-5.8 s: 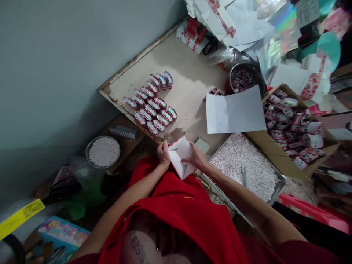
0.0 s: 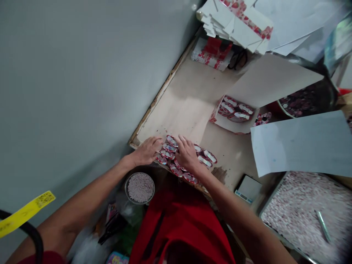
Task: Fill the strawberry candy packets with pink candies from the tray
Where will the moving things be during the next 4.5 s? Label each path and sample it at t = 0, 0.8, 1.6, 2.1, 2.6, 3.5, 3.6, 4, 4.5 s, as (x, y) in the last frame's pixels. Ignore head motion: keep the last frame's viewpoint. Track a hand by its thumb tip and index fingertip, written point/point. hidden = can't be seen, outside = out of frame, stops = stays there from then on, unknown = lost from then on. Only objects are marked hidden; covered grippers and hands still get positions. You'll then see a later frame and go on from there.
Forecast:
pink strawberry carton: (237, 114) (237, 114) (237, 114) (237, 114) (237, 114) (210, 107) (209, 108) stops
bunch of strawberry candy packets: (237, 109) (237, 109) (237, 109) (237, 109) (237, 109) (211, 103) (211, 102) (209, 104) (208, 104)
pair of strawberry candy packets: (163, 156) hidden (181, 136) (228, 116) (228, 116) (201, 114) (201, 114) (200, 115) (198, 116)
strawberry candy packet: (169, 147) (155, 141) (231, 123) (238, 123) (240, 124) (215, 119) (216, 120) (212, 120) (212, 121)
left hand: (157, 154)/(166, 145) (164, 159)/(172, 153) (186, 141)/(183, 128) (225, 122)/(233, 109) (224, 122)/(233, 108) (198, 106)/(194, 97) (201, 110)/(195, 99) (199, 108)/(197, 104) (197, 106)/(200, 95)
right hand: (180, 152)/(175, 140) (157, 141)/(151, 134) (229, 127)/(232, 117) (238, 127)/(239, 115) (241, 125)/(244, 114) (227, 111)/(233, 102) (228, 111)/(233, 103) (217, 110)/(222, 104) (221, 113)/(228, 95)

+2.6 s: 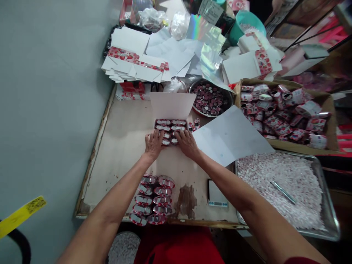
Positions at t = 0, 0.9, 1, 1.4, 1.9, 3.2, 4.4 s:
pink strawberry carton: (171, 130) (145, 138) (145, 139) (146, 139) (148, 138) (141, 146) (144, 143)
bunch of strawberry candy packets: (171, 125) (145, 134) (145, 133) (146, 134) (148, 133) hidden hidden
pair of strawberry candy packets: (166, 139) (138, 149) (138, 148) (139, 148) (141, 149) (136, 156) hidden
strawberry candy packet: (176, 142) (151, 148) (152, 148) (151, 148) (154, 148) hidden hidden
left hand: (165, 145)/(164, 132) (130, 144)/(126, 137) (134, 147)/(128, 138) (135, 144)/(133, 140) (134, 142)/(134, 130) (168, 161)/(162, 152) (141, 159)/(137, 154)
right hand: (178, 142)/(175, 132) (158, 138)/(161, 126) (158, 137)/(163, 127) (151, 139)/(156, 130) (160, 138)/(159, 121) (141, 152)/(134, 134) (146, 154)/(138, 138)

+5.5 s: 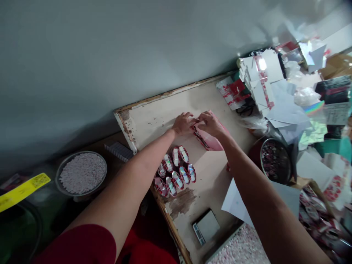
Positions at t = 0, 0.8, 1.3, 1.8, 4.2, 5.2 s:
pink strawberry carton: (209, 135) (212, 128) (221, 194) outside hidden hidden
left hand: (195, 129)/(197, 122) (200, 135)/(202, 116) unknown
right hand: (200, 126)/(200, 125) (205, 144)/(204, 130) unknown

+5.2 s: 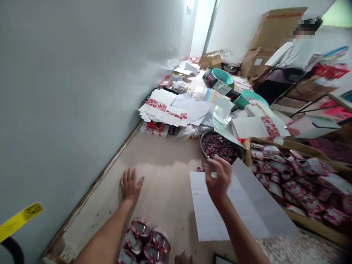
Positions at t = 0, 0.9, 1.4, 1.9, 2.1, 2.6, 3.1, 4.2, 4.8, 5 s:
pink strawberry carton: (163, 108) (164, 121) (164, 129) (167, 131) (170, 129) (173, 124) (174, 123) (158, 128) stops
pink strawberry carton: hidden hidden hidden hidden (153, 127) (152, 124) (152, 127) hidden outside outside
left hand: (140, 175)/(134, 168) (141, 176)/(134, 168) (141, 159)/(139, 159) (154, 142)/(159, 141) (154, 140)/(159, 139) (154, 136)/(157, 135) (158, 142)/(161, 141) outside outside outside

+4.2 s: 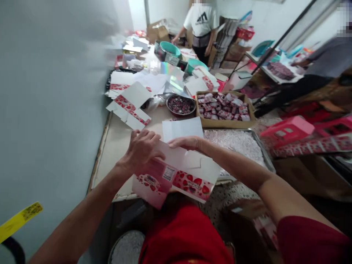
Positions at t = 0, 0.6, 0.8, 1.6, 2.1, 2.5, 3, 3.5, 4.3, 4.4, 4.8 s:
pink strawberry carton: (173, 175) (203, 176) (201, 177) (191, 183) (195, 180) (194, 174) (194, 178) stops
left hand: (165, 153)/(161, 142) (204, 185)/(205, 187) (197, 185)/(201, 190) (198, 177)/(196, 179) (192, 193)/(186, 191) (181, 184)/(177, 181) (187, 187)/(186, 179) (184, 186)/(183, 181) (184, 182)/(184, 179) (187, 181)/(185, 179) (192, 183)/(178, 182)
right hand: (171, 150)/(166, 151) (213, 168)/(210, 169) (212, 167)/(209, 168) (185, 176)/(184, 178) (209, 177)/(206, 171) (203, 182)/(198, 178) (200, 170)/(194, 167) (190, 175)/(184, 164) (198, 173)/(182, 166) (197, 177)/(180, 164) (194, 177)/(181, 164)

